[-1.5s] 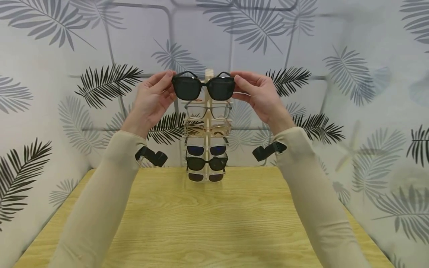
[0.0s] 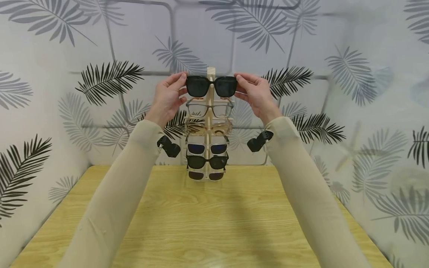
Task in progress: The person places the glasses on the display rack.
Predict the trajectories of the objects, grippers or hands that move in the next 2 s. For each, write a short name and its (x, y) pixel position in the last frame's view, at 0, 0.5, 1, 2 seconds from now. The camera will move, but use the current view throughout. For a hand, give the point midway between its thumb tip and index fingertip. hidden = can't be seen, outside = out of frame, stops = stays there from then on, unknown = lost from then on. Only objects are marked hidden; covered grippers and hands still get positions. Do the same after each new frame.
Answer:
left hand: (191, 78) (189, 79) (187, 86) (183, 118)
right hand: (235, 80) (236, 82) (241, 90) (233, 120)

